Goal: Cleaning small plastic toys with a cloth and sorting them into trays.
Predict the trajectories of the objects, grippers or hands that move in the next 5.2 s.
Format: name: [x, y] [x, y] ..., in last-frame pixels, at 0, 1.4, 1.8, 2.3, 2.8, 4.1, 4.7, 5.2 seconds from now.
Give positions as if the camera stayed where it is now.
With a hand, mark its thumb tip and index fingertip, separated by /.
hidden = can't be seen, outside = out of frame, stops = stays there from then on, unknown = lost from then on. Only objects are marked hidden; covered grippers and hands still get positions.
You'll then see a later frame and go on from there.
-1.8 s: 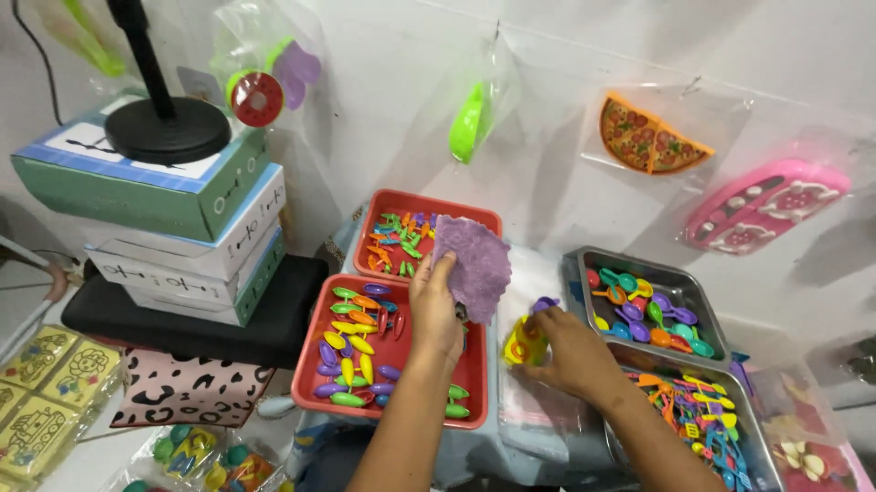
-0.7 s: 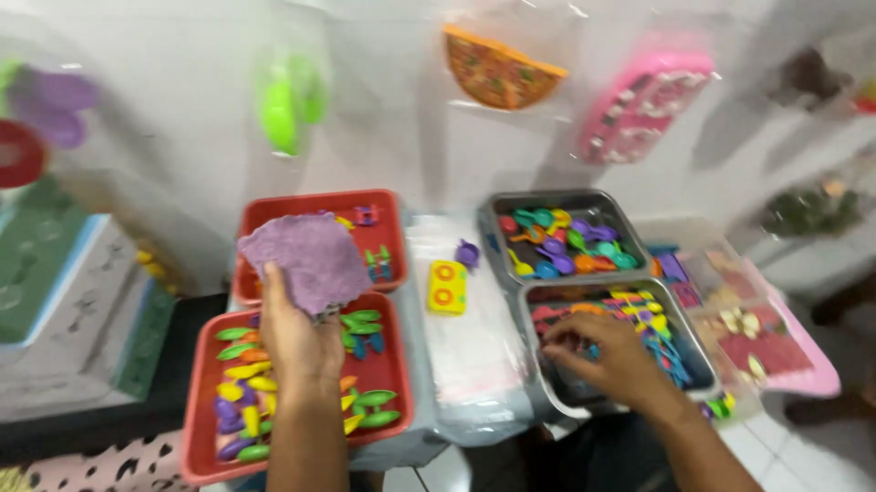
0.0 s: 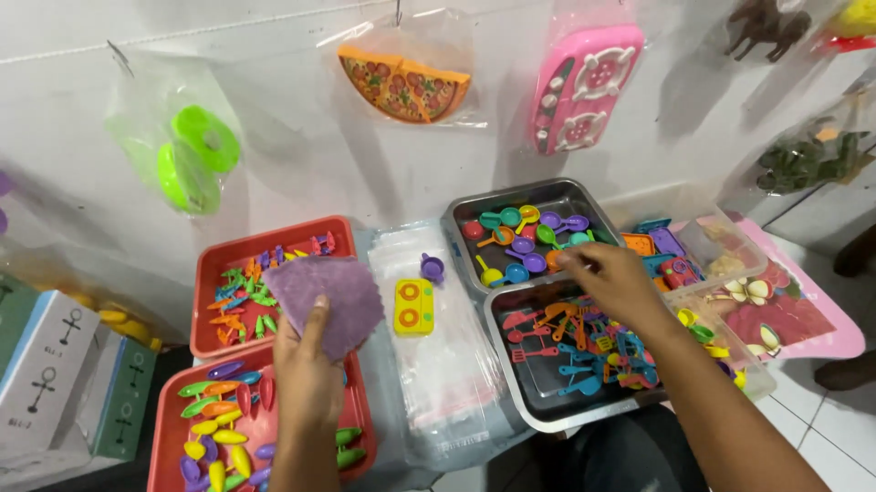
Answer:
purple cloth: [328, 301] [391, 298] [419, 313] [421, 326] [422, 323] [408, 325] [458, 344] [461, 345]
red toy frying pan: [474, 230] [420, 306] [442, 300] [430, 315] [419, 317] [395, 316] [459, 301] [467, 301]
left hand: [320, 306]/[321, 290] [396, 321]/[412, 318] [412, 334]/[440, 321] [426, 329]/[426, 324] [421, 334]/[423, 322] [393, 333]/[414, 328] [449, 346]/[447, 356] [455, 347]/[446, 359]
right hand: [567, 266]/[560, 258] [436, 299]/[413, 306] [446, 309]/[458, 285] [454, 328]/[443, 310] [450, 334]/[440, 317] [434, 352]/[422, 328] [467, 315]/[457, 307] [472, 307]/[461, 302]

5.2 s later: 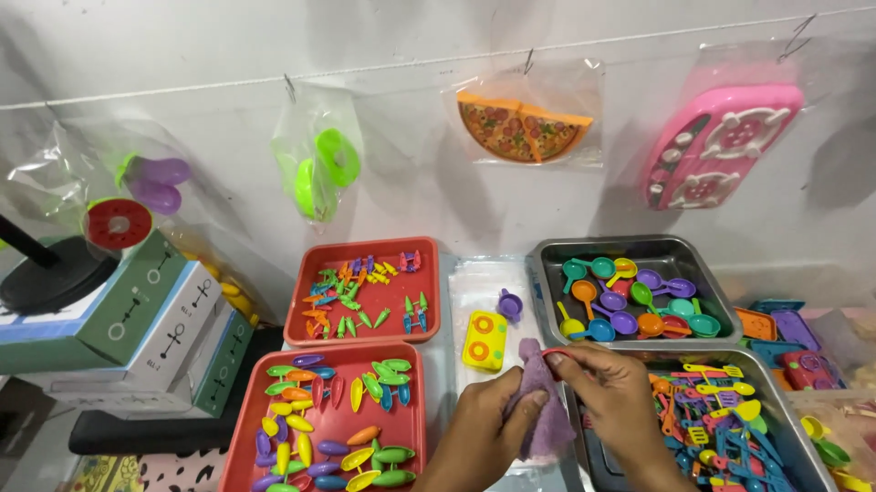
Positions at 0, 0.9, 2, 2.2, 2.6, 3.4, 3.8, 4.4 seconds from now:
purple cloth: [542, 403] [508, 378] [516, 361] [523, 358] [513, 356] [425, 331] [415, 333] [445, 332]
red toy frying pan: [553, 355] [520, 349] [522, 363] [529, 355] [554, 357] [558, 370] [526, 355] [526, 355]
left hand: [535, 404]/[524, 414] [498, 388]/[509, 362] [510, 381]/[520, 373] [521, 389]/[528, 368] [503, 370]/[510, 351] [383, 327]/[433, 307] [389, 331]/[420, 313] [408, 336]/[434, 323]
right hand: [558, 363]/[546, 354] [538, 378]/[537, 359] [535, 407]/[530, 395] [540, 397]/[538, 385] [544, 381]/[543, 351] [562, 373]/[553, 358] [568, 359]/[575, 331] [622, 389]/[618, 371]

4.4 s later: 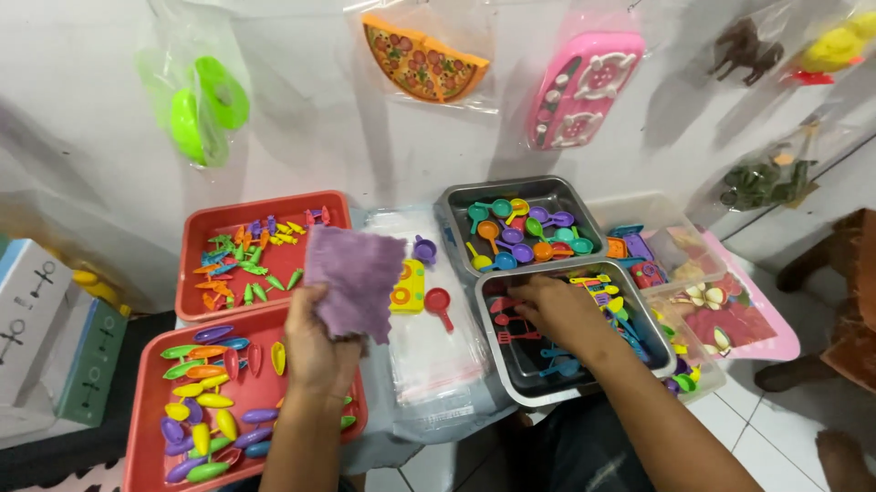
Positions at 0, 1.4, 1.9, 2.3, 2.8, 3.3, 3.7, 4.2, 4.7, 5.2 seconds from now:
purple cloth: [355, 280] [372, 281] [422, 305] [411, 320] [432, 313] [447, 311] [451, 317] [447, 320] [469, 304] [402, 291]
orange toy utensil set: hidden [558, 304] [474, 296] [437, 315] [456, 311] [474, 292] [488, 312] [486, 325] [509, 313] [451, 319]
left hand: [316, 289]/[341, 274] [355, 279]/[371, 284] [409, 302]/[424, 294] [428, 320]/[426, 306] [411, 296]/[433, 308] [443, 329]/[448, 313] [447, 320]/[450, 307] [440, 312]/[445, 305] [460, 322]/[456, 293] [380, 310]/[397, 292]
right hand: [520, 311]/[516, 297] [564, 308]/[553, 297] [498, 286]/[487, 279] [439, 299]/[428, 284] [453, 295]/[451, 281] [457, 298]/[453, 287] [458, 292]/[447, 285] [465, 299]/[435, 288] [483, 291]/[468, 295] [460, 311]/[456, 301]

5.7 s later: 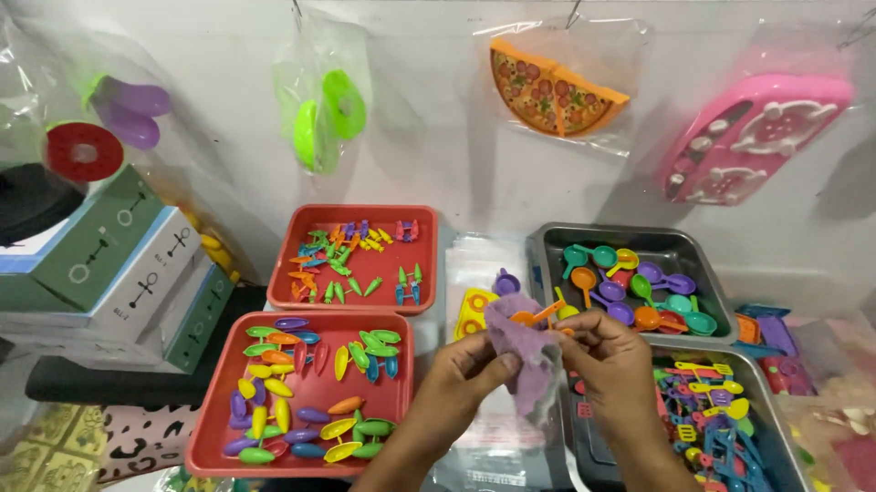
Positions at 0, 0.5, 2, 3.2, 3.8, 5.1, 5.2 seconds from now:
purple cloth: [527, 355] [516, 372] [511, 344] [502, 361] [506, 360] [507, 351] [506, 363]
orange toy utensil set: [541, 320] [541, 338] [547, 356] [529, 359] [532, 351] [520, 325] [536, 326]
left hand: [511, 368]/[527, 346] [504, 367]/[522, 353] [502, 368]/[503, 354] [500, 369]/[505, 367] [490, 364]/[504, 364] [505, 348]/[514, 336] [507, 350]/[517, 348]
right hand: [557, 341]/[558, 329] [549, 365]/[551, 344] [551, 355]/[538, 342] [545, 362]/[535, 344] [545, 356]/[539, 340] [541, 356]/[546, 332] [550, 355]/[560, 299]

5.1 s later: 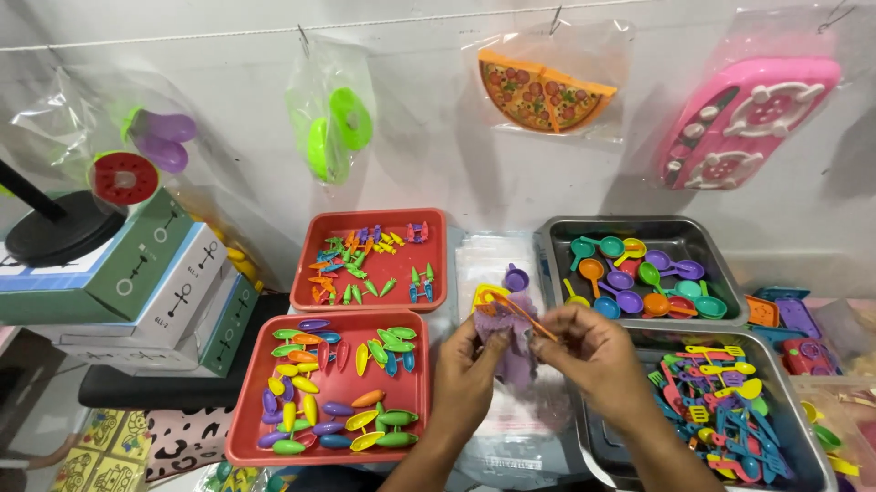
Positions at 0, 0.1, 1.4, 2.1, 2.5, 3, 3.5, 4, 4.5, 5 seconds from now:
purple cloth: [509, 342] [508, 352] [514, 328] [520, 356] [529, 353] [522, 351] [507, 311] [448, 300] [551, 339] [531, 341]
orange toy utensil set: [520, 316] [536, 316] [576, 317] [555, 336] [532, 329] [528, 328] [579, 307] [513, 343] stops
left hand: [507, 339]/[515, 326] [508, 339]/[518, 337] [467, 309]/[517, 312] [483, 343]/[518, 341] [522, 356]/[523, 348] [515, 356]/[525, 344] [486, 325]/[494, 309] [397, 289]/[447, 274] [497, 352]/[517, 298] [501, 332]/[504, 325]
right hand: [543, 344]/[546, 321] [551, 343]/[558, 288] [614, 299]/[609, 290] [581, 318]/[580, 308] [557, 340]/[551, 330] [554, 345]/[542, 331] [602, 297]/[602, 286] [539, 320]/[544, 285] [557, 327]/[552, 316] [567, 336]/[559, 315]

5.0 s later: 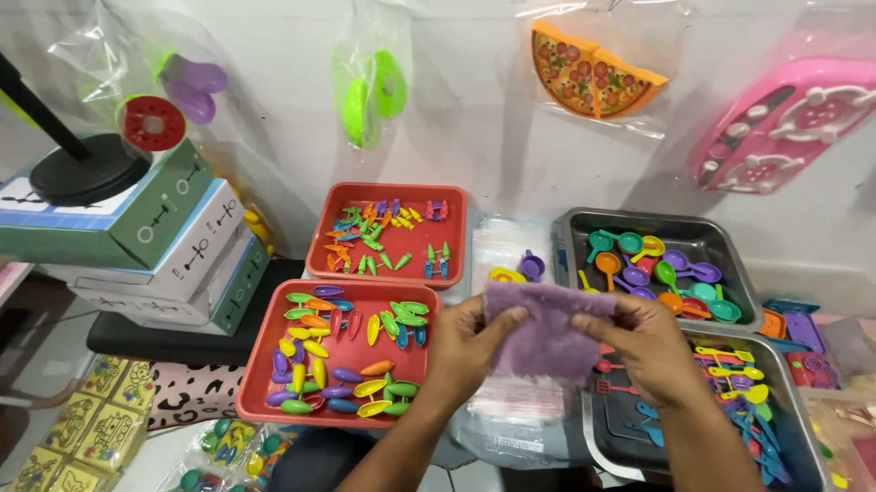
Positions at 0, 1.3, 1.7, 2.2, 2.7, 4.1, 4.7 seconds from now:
purple cloth: [547, 331] [624, 286] [618, 296] [619, 298] [617, 291] [551, 333] [557, 344]
small blue toy vegetable pair: [435, 269] [435, 269] [435, 269] [435, 269] [482, 238] hidden hidden
left hand: [520, 318]/[522, 312] [396, 262]/[400, 245] [436, 273]/[410, 257] [430, 274]/[421, 246] [479, 259]/[481, 237] [537, 342]/[523, 323] [540, 343]/[522, 321]
right hand: [582, 329]/[576, 307] [654, 277]/[638, 268] [649, 284]/[633, 269] [647, 284]/[629, 266] [624, 295]/[621, 281] [570, 346]/[553, 323] [570, 353]/[568, 331]

